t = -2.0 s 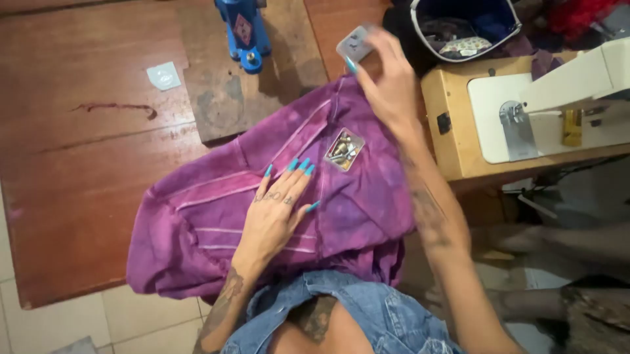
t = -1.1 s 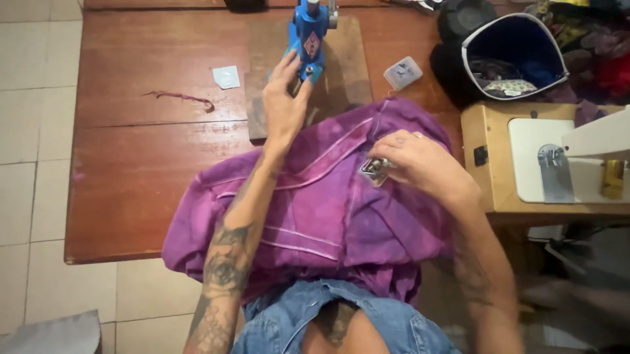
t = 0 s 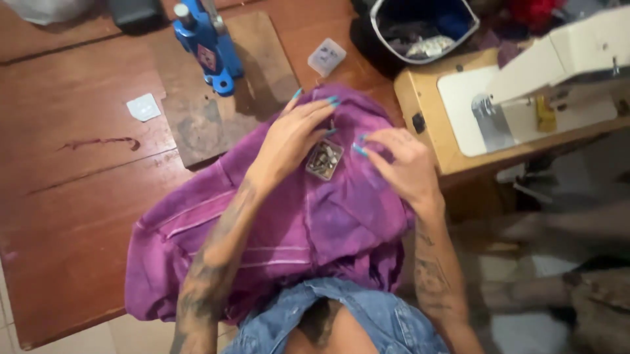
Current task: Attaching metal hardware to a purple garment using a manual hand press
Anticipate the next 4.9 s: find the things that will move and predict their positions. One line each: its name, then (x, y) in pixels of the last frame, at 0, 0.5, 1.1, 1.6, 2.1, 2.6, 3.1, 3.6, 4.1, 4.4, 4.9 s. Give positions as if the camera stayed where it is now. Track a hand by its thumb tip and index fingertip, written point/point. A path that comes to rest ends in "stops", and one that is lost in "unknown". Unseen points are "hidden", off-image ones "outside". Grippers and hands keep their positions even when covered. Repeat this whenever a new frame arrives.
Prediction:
left hand: (327, 132)/(335, 107) (215, 93)/(207, 69) (219, 71)/(225, 71) (229, 77)/(221, 62) (235, 72)/(206, 56) (232, 75)/(203, 56) (228, 74)/(205, 61) (224, 76)/(216, 64) (213, 76)/(216, 67) (227, 80)/(207, 62) (227, 76)/(209, 61)
right hand: (366, 150)/(365, 139) (304, 169)/(300, 154) (351, 161)/(347, 150) (319, 172)/(326, 156) (315, 172)/(323, 157) (311, 176)/(325, 161) (313, 176)/(318, 167) (321, 177)/(315, 156) (321, 180)/(316, 165) (318, 180)/(310, 157) (319, 180)/(316, 164)

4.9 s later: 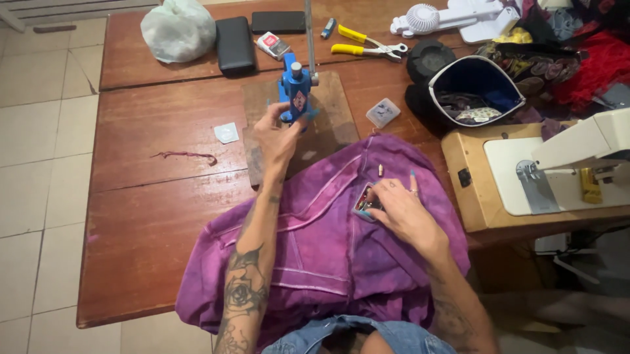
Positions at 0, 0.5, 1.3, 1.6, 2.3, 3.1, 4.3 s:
left hand: (309, 117)/(299, 105) (309, 120)/(299, 101) (309, 120)/(304, 105) (303, 118)/(305, 113) (311, 114)/(303, 114) (291, 110)/(292, 102) (361, 222)/(370, 174)
right hand: (369, 215)/(368, 200) (409, 195)/(414, 179) (408, 204)/(411, 193) (407, 202)/(412, 191) (390, 214)/(387, 201) (405, 200)/(385, 187) (385, 209)/(382, 192)

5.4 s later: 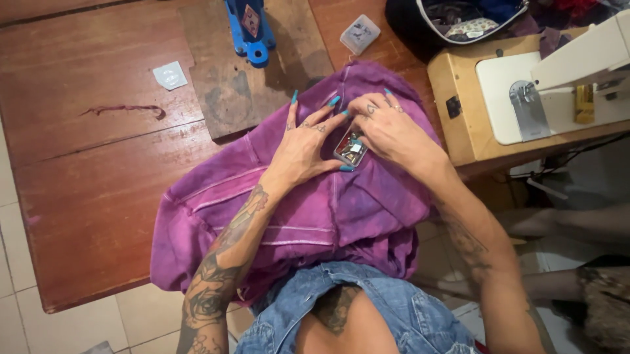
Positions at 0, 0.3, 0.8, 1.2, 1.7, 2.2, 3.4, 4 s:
clear plastic lid: (360, 34) (360, 34) (360, 34) (360, 34) (360, 34) (360, 34) (362, 33) (371, 14)
small clear box of metal dies: (351, 148) (352, 145) (356, 145) (356, 145) (356, 145) (356, 145) (360, 137) outside
small round metal die: hidden hidden (389, 127) (390, 128) (405, 119) (420, 109) hidden hidden
left hand: (344, 169)/(348, 112) (346, 170)/(349, 115) (332, 166)/(343, 113) (314, 136)/(326, 115) (315, 133)/(329, 117) (325, 137)/(331, 136) (361, 150)/(347, 121) (338, 4)/outside
right hand: (359, 141)/(356, 126) (365, 142)/(363, 128) (401, 134)/(399, 122) (400, 133)/(400, 123) (407, 134)/(403, 124) (423, 114)/(421, 97) (359, 40)/outside (387, 3)/outside

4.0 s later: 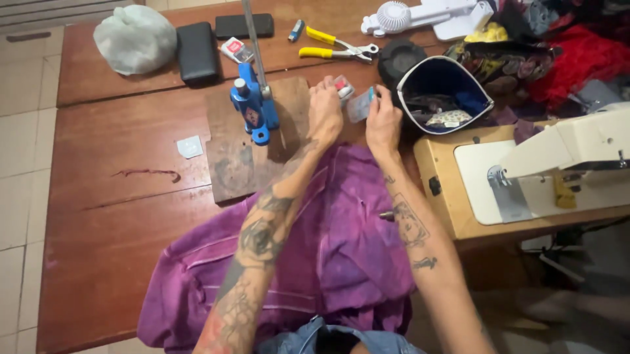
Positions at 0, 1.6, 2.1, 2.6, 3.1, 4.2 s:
clear plastic lid: (361, 104) (361, 123) stops
thick dark metal die: (387, 215) (387, 215) (387, 215) (387, 215) (387, 215) (389, 201)
right hand: (373, 98)/(374, 87) (459, 137)/(470, 100) unknown

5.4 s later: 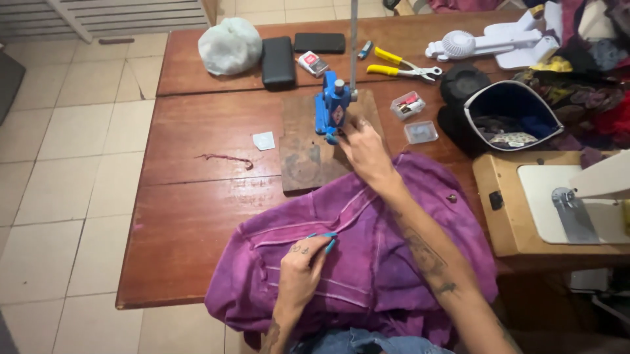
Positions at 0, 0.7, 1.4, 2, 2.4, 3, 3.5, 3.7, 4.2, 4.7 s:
small round metal die: (452, 199) (452, 199) (424, 183) (401, 171) (380, 170) (347, 140) hidden hidden hidden hidden
left hand: (326, 250)/(330, 238) (327, 250)/(332, 238) (332, 251)/(337, 239) (333, 208)/(339, 198) (302, 132)/(307, 128) (300, 133)/(304, 132) stops
right hand: (334, 137)/(336, 117) (340, 147)/(354, 124) (438, 190)/(463, 193) (405, 177)/(402, 164) (379, 170)/(372, 161) (353, 140)/(355, 130) (334, 142)/(344, 131) (333, 133)/(342, 120) (321, 134)/(339, 119) (323, 131)/(344, 117)

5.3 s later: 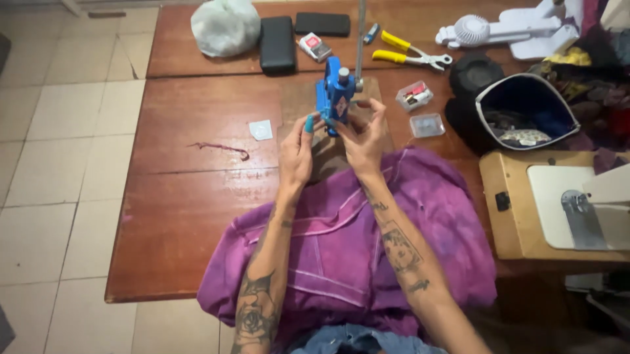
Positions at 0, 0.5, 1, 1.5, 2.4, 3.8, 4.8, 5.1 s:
left hand: (309, 125)/(320, 114) (307, 120)/(320, 106) (302, 125)/(318, 113) (294, 123)/(311, 111) (335, 131)/(338, 119) (342, 136)/(331, 115) (336, 141)/(335, 119) (335, 136)/(339, 124)
right hand: (330, 121)/(361, 102) (332, 121)/(364, 97) (329, 120)/(341, 107) (329, 122)/(335, 113) (330, 124)/(339, 117) (330, 125)/(336, 112) (324, 126)/(345, 101) (327, 126)/(349, 97)

